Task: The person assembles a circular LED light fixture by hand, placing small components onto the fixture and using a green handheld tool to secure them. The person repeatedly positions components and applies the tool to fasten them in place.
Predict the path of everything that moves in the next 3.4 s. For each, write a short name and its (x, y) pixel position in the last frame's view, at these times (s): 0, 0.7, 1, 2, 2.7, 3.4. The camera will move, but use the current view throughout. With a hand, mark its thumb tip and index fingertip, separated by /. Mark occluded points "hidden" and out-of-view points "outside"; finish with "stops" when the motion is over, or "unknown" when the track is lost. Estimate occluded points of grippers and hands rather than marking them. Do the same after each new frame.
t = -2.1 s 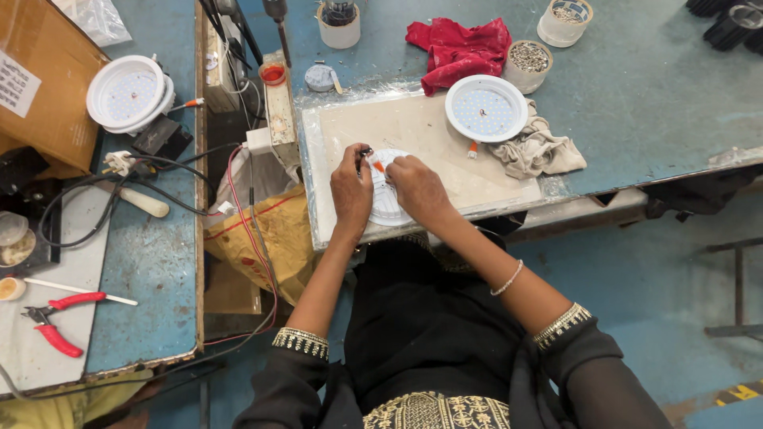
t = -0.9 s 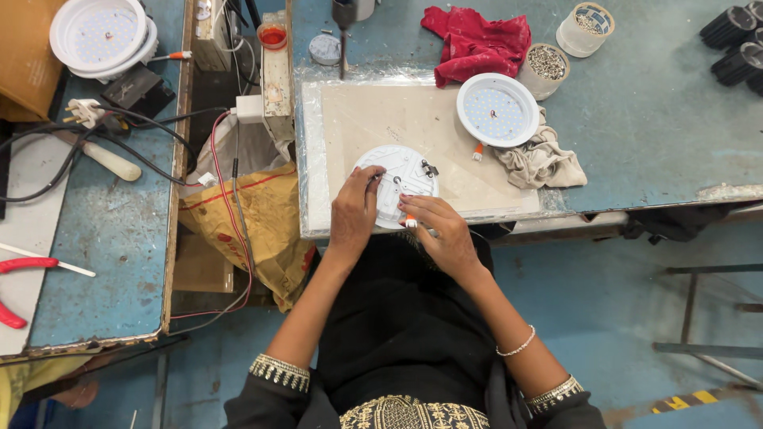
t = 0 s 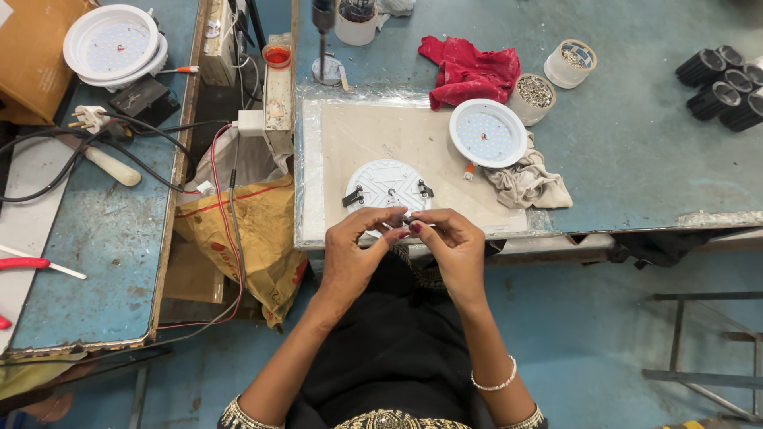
green electric screwdriver: (323, 17) (323, 17) (323, 17) (323, 17) (352, 3) (352, 12)
small black cable clamp: (405, 222) (404, 237) (401, 239) (338, 170) stops
left hand: (399, 233)/(401, 212) (389, 239)/(395, 231) (388, 241)/(390, 235) (343, 170)/(341, 163) stops
right hand: (419, 227)/(417, 217) (414, 243)/(415, 234) (409, 244)/(411, 239) (406, 103)/(412, 73) outside (408, 18)/(353, 19)

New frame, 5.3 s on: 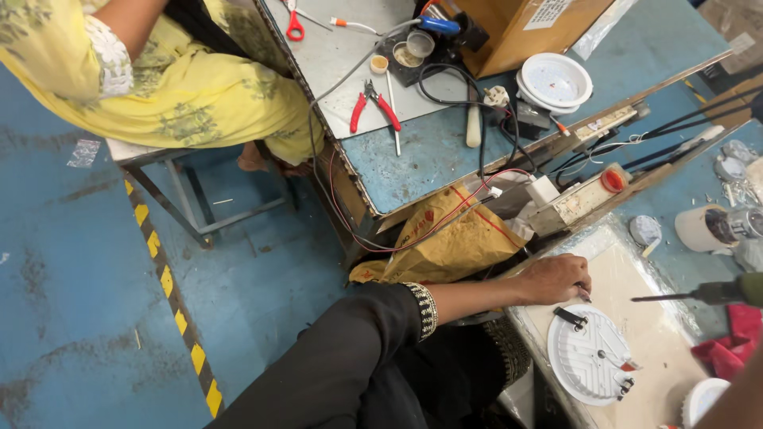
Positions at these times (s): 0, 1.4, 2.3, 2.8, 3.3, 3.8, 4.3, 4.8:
round white LED fixture with black spring clips: (589, 354) (614, 352) (597, 343) stops
green electric screwdriver: (730, 291) outside outside outside outside outside outside outside
small black cable clamp: (584, 294) (662, 369) (620, 355) (615, 354) (640, 376) (667, 399) hidden hidden
left hand: (582, 297)/(583, 297) (615, 371)/(639, 356) (566, 364)/(588, 366) (569, 363)/(588, 364) (565, 367)/(584, 367) (568, 367)/(584, 365) (565, 366)/(579, 365) (564, 364)/(577, 364)
right hand: outside (653, 378)/(657, 374) (608, 364)/(614, 357) (608, 365)/(613, 360) (714, 366)/(741, 363) outside outside outside

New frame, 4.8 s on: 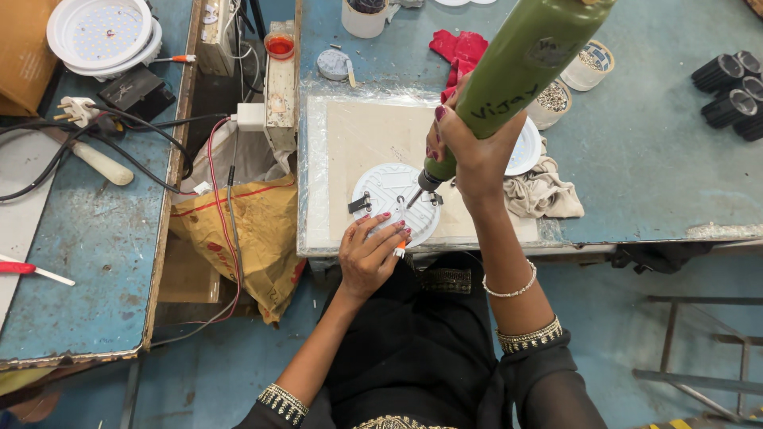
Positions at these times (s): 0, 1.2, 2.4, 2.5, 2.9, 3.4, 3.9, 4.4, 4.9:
green electric screwdriver: (503, 86) (509, 92) (486, 93) (493, 88) (511, 87) (501, 98) (500, 99) (483, 81) (468, 77)
right hand: (440, 110)/(457, 96) (448, 106)/(464, 87) (424, 119)/(435, 112) (434, 119)/(449, 102) (451, 115)/(465, 103) (439, 122)/(454, 114) (437, 121)/(452, 108) (431, 108)/(441, 103) (418, 112)/(427, 115)

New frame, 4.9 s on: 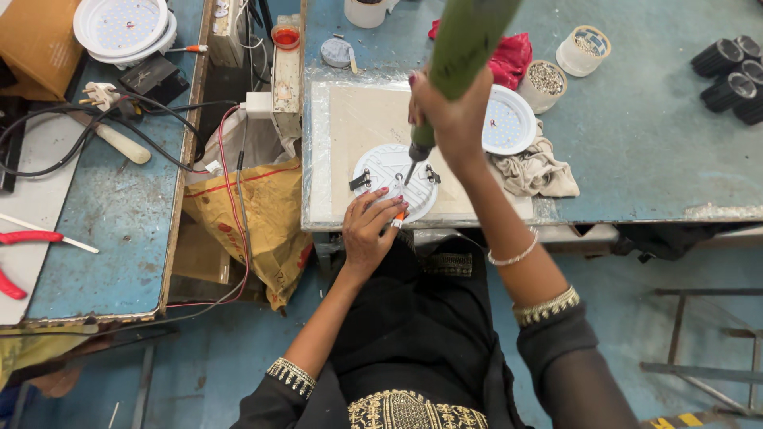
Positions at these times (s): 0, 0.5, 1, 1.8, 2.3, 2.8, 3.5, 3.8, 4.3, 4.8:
green electric screwdriver: (463, 50) (449, 31) outside stops
small black cable clamp: hidden (450, 163) (450, 163) (445, 163) (400, 188) (397, 188) (393, 194) stops
left hand: (400, 216)/(402, 205) (404, 219)/(405, 204) (401, 222)/(404, 208) (391, 222)/(395, 211) (392, 223)/(397, 214) (392, 221)/(397, 212) (380, 209)/(387, 194) (385, 201)/(384, 195) (385, 201)/(385, 195) (388, 207)/(385, 195)
right hand: (414, 77)/(423, 81) outside (414, 187)/(411, 164) (444, 160)/(442, 150) (403, 193)/(403, 182) (405, 195)/(402, 187) (410, 198)/(402, 194) stops

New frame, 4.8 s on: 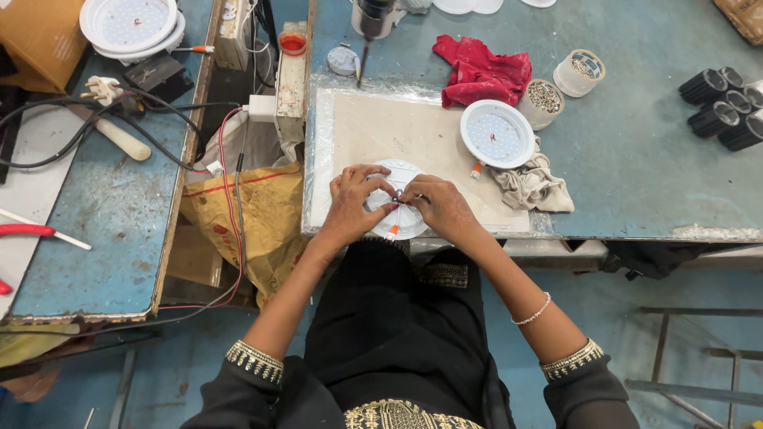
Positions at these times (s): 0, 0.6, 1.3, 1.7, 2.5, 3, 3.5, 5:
green electric screwdriver: (373, 17) (373, 17) outside outside (534, 86) (534, 84) (524, 83) (497, 80)
left hand: (394, 210)/(391, 198) (397, 204)/(394, 199) (396, 207)/(389, 203) (397, 206)/(393, 202) (400, 202)/(396, 197) (401, 200)/(398, 195) (401, 201)/(398, 196) (385, 175)/(391, 151)
right hand: (411, 202)/(404, 198) (389, 112)/(389, 95) outside outside (548, 98)/(491, 96) (532, 100)/(479, 96) (522, 103)/(473, 97) (494, 98)/(447, 98)

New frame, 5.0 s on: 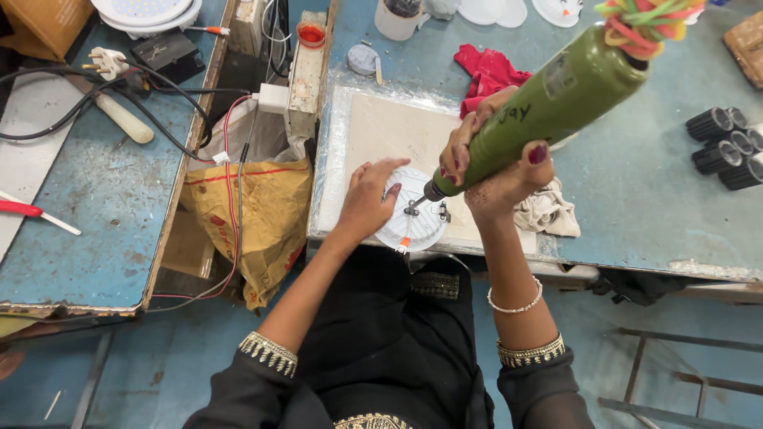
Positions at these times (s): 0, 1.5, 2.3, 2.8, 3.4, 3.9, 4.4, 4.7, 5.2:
green electric screwdriver: (536, 114) (542, 111) (557, 120) (552, 125) (547, 106) (540, 126) (546, 125) (551, 121) (535, 105)
right hand: (543, 142)/(485, 128) (534, 149)/(482, 134) (568, 149)/(505, 127) (563, 156)/(501, 135) (539, 135)/(497, 115) (536, 153)/(494, 123) (551, 151)/(492, 130) (558, 148)/(497, 130) (546, 128)/(484, 112)

